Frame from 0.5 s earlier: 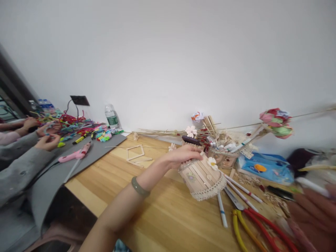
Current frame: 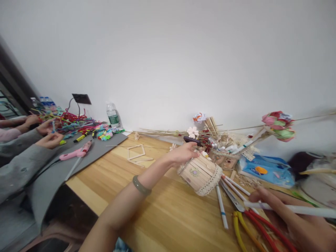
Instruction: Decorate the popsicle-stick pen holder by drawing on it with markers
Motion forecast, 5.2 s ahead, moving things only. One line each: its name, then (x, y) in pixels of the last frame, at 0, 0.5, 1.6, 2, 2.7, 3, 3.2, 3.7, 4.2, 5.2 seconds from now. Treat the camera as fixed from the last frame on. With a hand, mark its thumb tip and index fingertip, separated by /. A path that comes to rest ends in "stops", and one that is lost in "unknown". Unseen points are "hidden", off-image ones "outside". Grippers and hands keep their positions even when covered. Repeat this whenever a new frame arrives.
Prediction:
round popsicle-stick pen holder with lace trim: (200, 174) (208, 171) (193, 188) (195, 187) (194, 187) stops
white marker with green band: (291, 209) (251, 190) (286, 193) (264, 160) (232, 142) hidden hidden hidden hidden hidden
left hand: (201, 156)/(201, 145) (203, 148)/(200, 147) (206, 191)/(214, 180) (208, 211)/(199, 196) unknown
right hand: (258, 190)/(253, 203) (229, 188)/(224, 173) (261, 178)/(263, 189) (254, 154)/(251, 161) (231, 139)/(233, 137) (220, 132)/(224, 132) (211, 142)/(210, 139) (216, 138)/(213, 134) (213, 139)/(210, 135) (220, 145)/(221, 146)

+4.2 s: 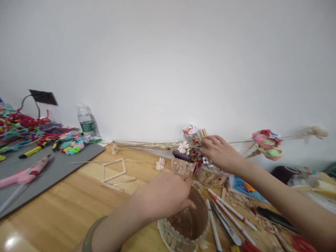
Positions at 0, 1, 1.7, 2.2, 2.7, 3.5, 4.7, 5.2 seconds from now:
round popsicle-stick pen holder with lace trim: (184, 221) (183, 223) (183, 221) (183, 221) (184, 224) (191, 241) stops
white marker with purple tip and teal band: hidden hidden hidden hidden (237, 162) (236, 215) outside outside
white marker cap: hidden hidden hidden hidden (259, 147) (218, 167) hidden (166, 198)
left hand: (196, 207)/(189, 189) (197, 209)/(190, 189) (195, 208)/(187, 193) (196, 207)/(188, 191) (198, 196)/(192, 190) (241, 195)/(236, 197) outside/(220, 244) (190, 216)/(172, 213)
right hand: (203, 155)/(200, 149) (211, 161)/(211, 163) (212, 160)/(213, 158) (210, 160)/(210, 157) (255, 149)/(247, 140) (249, 213)/(236, 205) (283, 249)/outside unknown

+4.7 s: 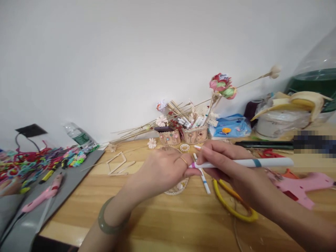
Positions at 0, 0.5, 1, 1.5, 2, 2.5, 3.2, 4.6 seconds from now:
round popsicle-stick pen holder with lace trim: (177, 183) (177, 183) (175, 175) (178, 174) stops
white marker with purple tip and teal band: (242, 163) (236, 167) (232, 171) (228, 173) (216, 183) (217, 186) (228, 190) (222, 187)
white marker cap: hidden (139, 158) (164, 167) (165, 154) (170, 156) stops
left hand: (198, 173)/(183, 170) (156, 161)/(150, 167) (172, 169)/(164, 178) (174, 151)/(167, 164) (178, 154)/(168, 165) stops

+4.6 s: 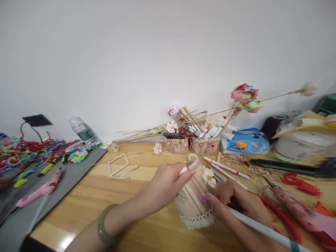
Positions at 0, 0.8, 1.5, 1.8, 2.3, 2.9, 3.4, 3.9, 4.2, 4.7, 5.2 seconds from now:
white marker with purple tip and teal band: (255, 225) (259, 224) (268, 228) (267, 226) (267, 226) (271, 226) (276, 229) (276, 230) (276, 229) (275, 227) (275, 227)
right hand: (208, 195)/(224, 215) (214, 193)/(230, 213) (210, 194)/(228, 214) (211, 192)/(228, 212) (213, 192)/(230, 211) (213, 190)/(231, 208) (214, 191)/(233, 208) (211, 192)/(232, 210) (210, 193)/(231, 209) (210, 194)/(231, 210) (214, 193)/(233, 209)

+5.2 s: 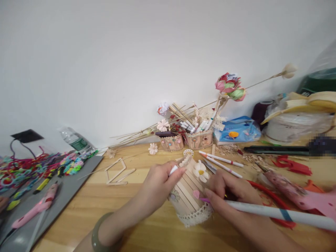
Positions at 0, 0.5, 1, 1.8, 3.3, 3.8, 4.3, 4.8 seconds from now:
white marker with purple tip and teal band: (262, 211) (263, 214) (262, 210) (254, 218) (256, 220) (255, 221) (255, 218) (260, 216)
right hand: (204, 186)/(223, 200) (202, 188)/(224, 202) (204, 184)/(224, 198) (202, 188)/(218, 205) (203, 190)/(223, 208) (201, 191)/(221, 209) (203, 189)/(220, 204) (205, 189)/(224, 206)

